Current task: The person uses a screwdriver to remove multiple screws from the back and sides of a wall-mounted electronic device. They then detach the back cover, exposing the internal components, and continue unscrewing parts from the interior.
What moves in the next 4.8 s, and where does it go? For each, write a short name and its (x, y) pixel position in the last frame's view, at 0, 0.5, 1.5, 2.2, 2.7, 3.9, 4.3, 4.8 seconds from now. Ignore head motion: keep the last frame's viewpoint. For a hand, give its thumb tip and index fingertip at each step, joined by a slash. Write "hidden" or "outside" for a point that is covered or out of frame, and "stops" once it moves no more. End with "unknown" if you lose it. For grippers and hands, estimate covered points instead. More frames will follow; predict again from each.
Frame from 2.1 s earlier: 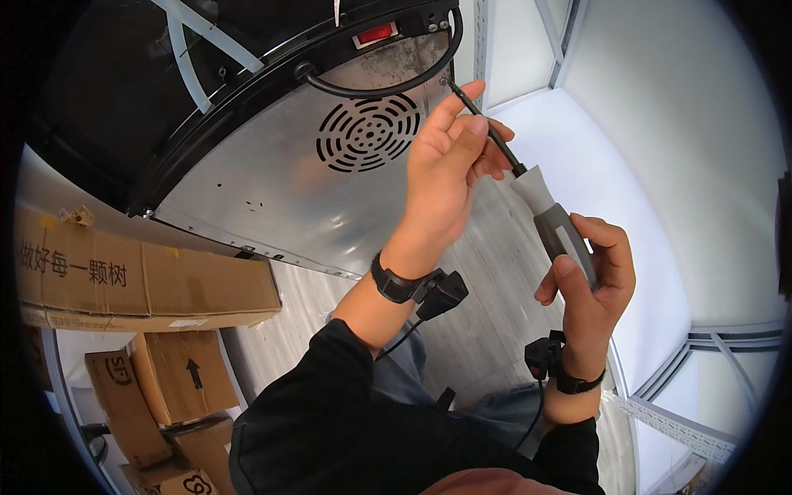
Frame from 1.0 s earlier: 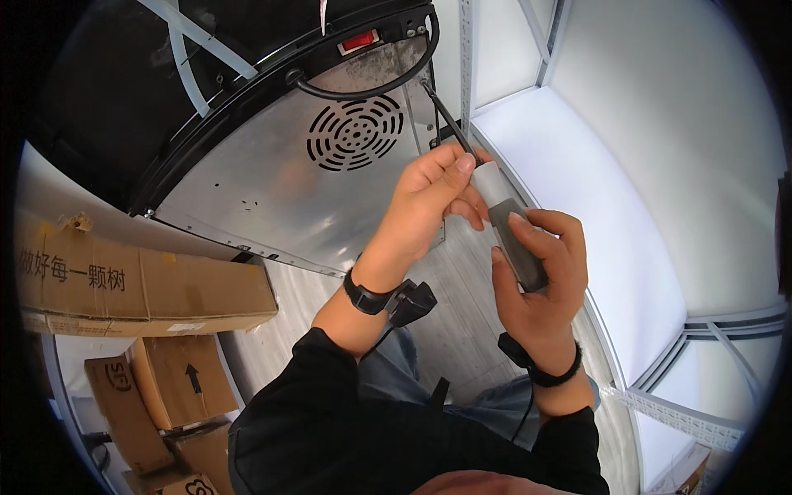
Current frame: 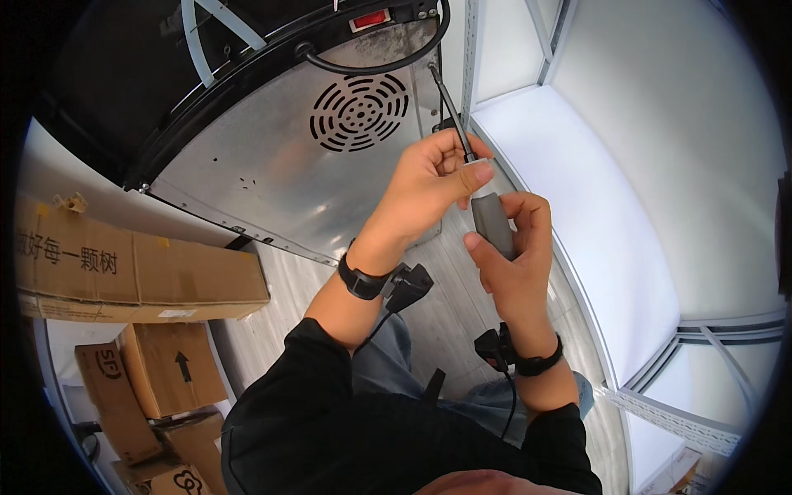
gray-handled screwdriver: (479, 176) (474, 176) (472, 176) (473, 178) (471, 178) (579, 183) (605, 252) (611, 272)
left hand: (486, 171)/(488, 156) (482, 176)/(484, 150) (483, 172)/(486, 125) (482, 180)/(493, 132) (426, 89)/(460, 84) (510, 127)/(519, 132) (583, 199)/(579, 203) (611, 224)/(606, 228)
right hand: (474, 231)/(499, 202) (482, 222)/(496, 197) (481, 221)/(487, 192) (477, 225)/(478, 197) (467, 233)/(486, 196) (608, 194)/(597, 192) (615, 263)/(607, 262) (616, 285)/(611, 284)

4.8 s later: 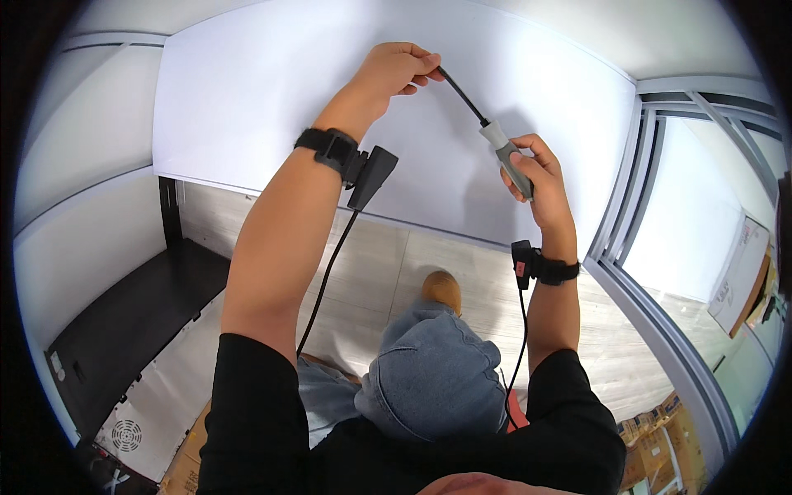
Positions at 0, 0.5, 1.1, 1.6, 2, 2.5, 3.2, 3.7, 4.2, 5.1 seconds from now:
gray-handled screwdriver: (493, 132) (520, 129) (522, 140) (441, 237) (338, 472) outside outside outside outside (288, 491)
small metal screw: hidden hidden hidden hidden outside outside outside outside (172, 491) (160, 470)
left hand: (438, 57)/(436, 68) (440, 44)/(437, 44) (446, 49)/(445, 38) (303, 248)/(326, 210) (210, 447)/(223, 427) outside/(211, 485) outside/(177, 490) outside/(180, 487) outside/(179, 464) outside/(180, 465)
right hand: (515, 151)/(507, 149) (531, 151)/(525, 149) (533, 161)/(528, 158) (489, 262)/(476, 234) outside/(371, 467) outside outside outside outside (327, 494)/(317, 470)

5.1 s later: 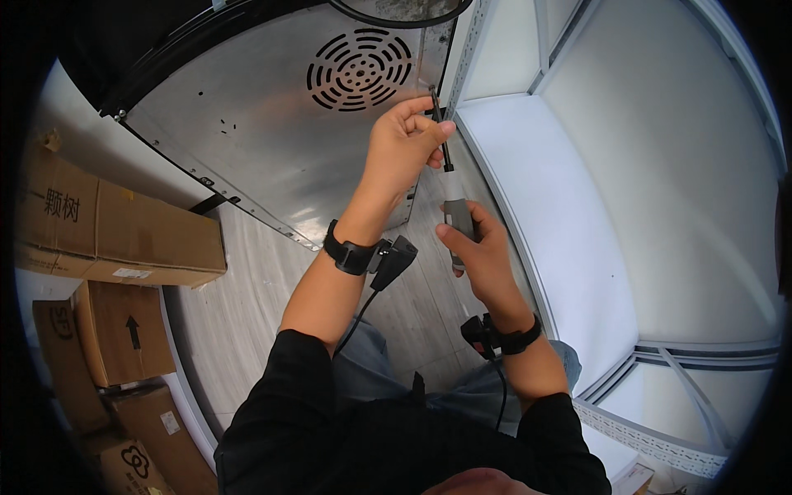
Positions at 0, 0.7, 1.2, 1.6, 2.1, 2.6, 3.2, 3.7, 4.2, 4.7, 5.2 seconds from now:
gray-handled screwdriver: (452, 184) (453, 182) (451, 183) (466, 177) (447, 183) (449, 182) (445, 182) (447, 181) (443, 184) (445, 184) (451, 183)
left hand: (449, 123)/(439, 106) (447, 119)/(434, 102) (449, 119)/(437, 102) (451, 113)/(436, 104) (446, 111)/(434, 103) (443, 109)/(430, 108) (444, 110)/(429, 108) (443, 109)/(432, 107) (441, 106)/(437, 103) (444, 102)/(442, 106) (447, 107)/(437, 105)
right hand: (439, 229)/(443, 214) (451, 220)/(453, 199) (462, 216)/(455, 200) (492, 207)/(477, 195) (466, 218)/(439, 197) (450, 217)/(456, 193) (434, 215)/(448, 194) (442, 212)/(453, 190) (439, 217)/(444, 197) (458, 214)/(437, 192) (471, 215)/(453, 197)

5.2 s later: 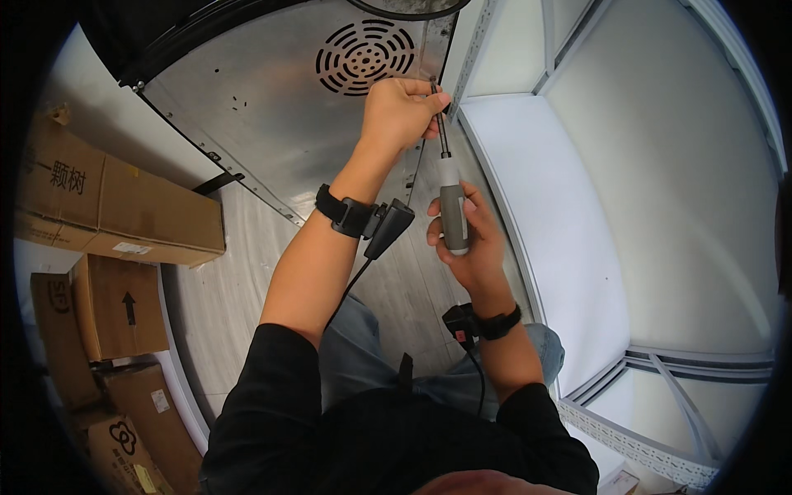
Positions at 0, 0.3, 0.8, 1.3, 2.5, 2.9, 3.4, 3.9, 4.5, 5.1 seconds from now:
left hand: (448, 98)/(439, 95) (447, 95)/(441, 97) (450, 94)/(442, 95) (451, 92)/(440, 94) (439, 91)/(437, 96) (442, 93)/(437, 107) (444, 96)/(434, 113) (439, 91)/(438, 107) (444, 93)/(439, 112) (447, 97)/(440, 99)
right hand: (465, 201)/(450, 184) (468, 202)/(456, 183) (473, 201)/(464, 183) (459, 204)/(469, 179) (442, 203)/(449, 181) (450, 199)/(440, 183) (429, 203)/(447, 179) (443, 200)/(443, 177) (457, 199)/(443, 175) (451, 201)/(448, 179)

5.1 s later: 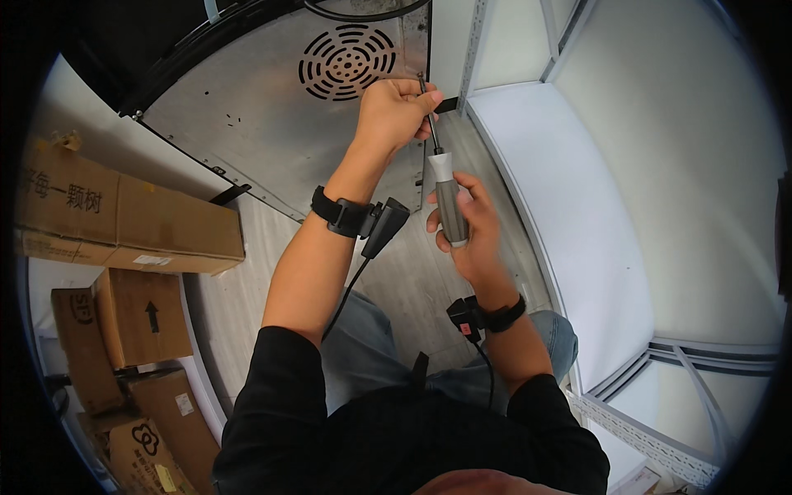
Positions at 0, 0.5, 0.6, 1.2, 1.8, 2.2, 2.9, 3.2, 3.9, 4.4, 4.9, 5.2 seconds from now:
gray-handled screwdriver: (442, 166) (441, 166) (441, 166) (440, 166) (440, 167) (434, 168) (439, 168) (438, 169) (440, 175) (585, 213) (589, 272) (599, 289)
small metal screw: (420, 74) (409, 74) (409, 75) (405, 76) (405, 78) (392, 79) (387, 84) (377, 89) (401, 88) hidden hidden hidden
left hand: (441, 92)/(435, 95) (438, 91)/(437, 92) (439, 91)/(436, 92) (441, 93)/(438, 93) (442, 91)/(438, 94) (436, 86)/(438, 90) (438, 92)/(436, 93) (434, 90)/(438, 92) (422, 82)/(432, 98) (538, 139)/(541, 147) (587, 215)/(586, 219) (599, 235)/(597, 235)
right hand: (451, 197)/(449, 175) (432, 204)/(453, 177) (434, 201)/(454, 176) (443, 197)/(449, 177) (438, 202)/(450, 177) (441, 203)/(440, 179) (445, 199)/(445, 181) (456, 198)/(436, 181) (440, 212)/(444, 187) (609, 236)/(594, 220) (593, 285)/(589, 280) (596, 299)/(596, 297)

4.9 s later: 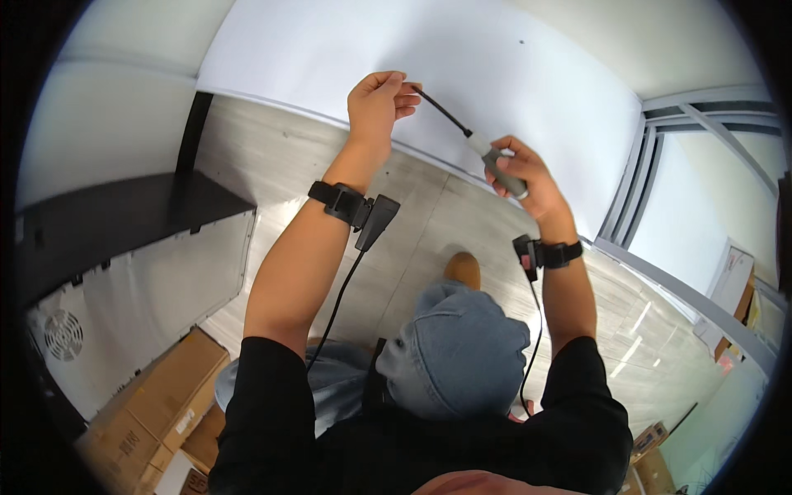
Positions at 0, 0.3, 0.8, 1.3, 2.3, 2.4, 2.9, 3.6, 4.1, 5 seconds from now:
gray-handled screwdriver: (478, 144) (529, 140) (536, 135) (514, 130) (169, 291) (168, 298) (156, 297) (156, 299) (158, 295) (167, 294)
small metal screw: hidden hidden (568, 28) (434, 179) stops
small metal screw: hidden hidden hidden hidden (96, 285) (96, 285) (96, 285) (96, 285) (97, 278) (101, 268)
left hand: (400, 72)/(407, 76) (471, 67)/(470, 68) (497, 55)/(497, 52) (415, 71)/(412, 87) (126, 271)/(133, 249) (122, 271)/(126, 247) (112, 268)/(115, 247) (112, 265)/(115, 247) (118, 265)/(119, 248) (126, 260)/(124, 243)
right hand: (500, 157)/(491, 149) (534, 158)/(532, 152) (536, 153)/(537, 149) (519, 148)/(519, 143) (177, 313)/(179, 291) (182, 322)/(178, 299) (171, 321)/(168, 300) (170, 331)/(167, 299) (182, 331)/(167, 293) (176, 324)/(176, 291)

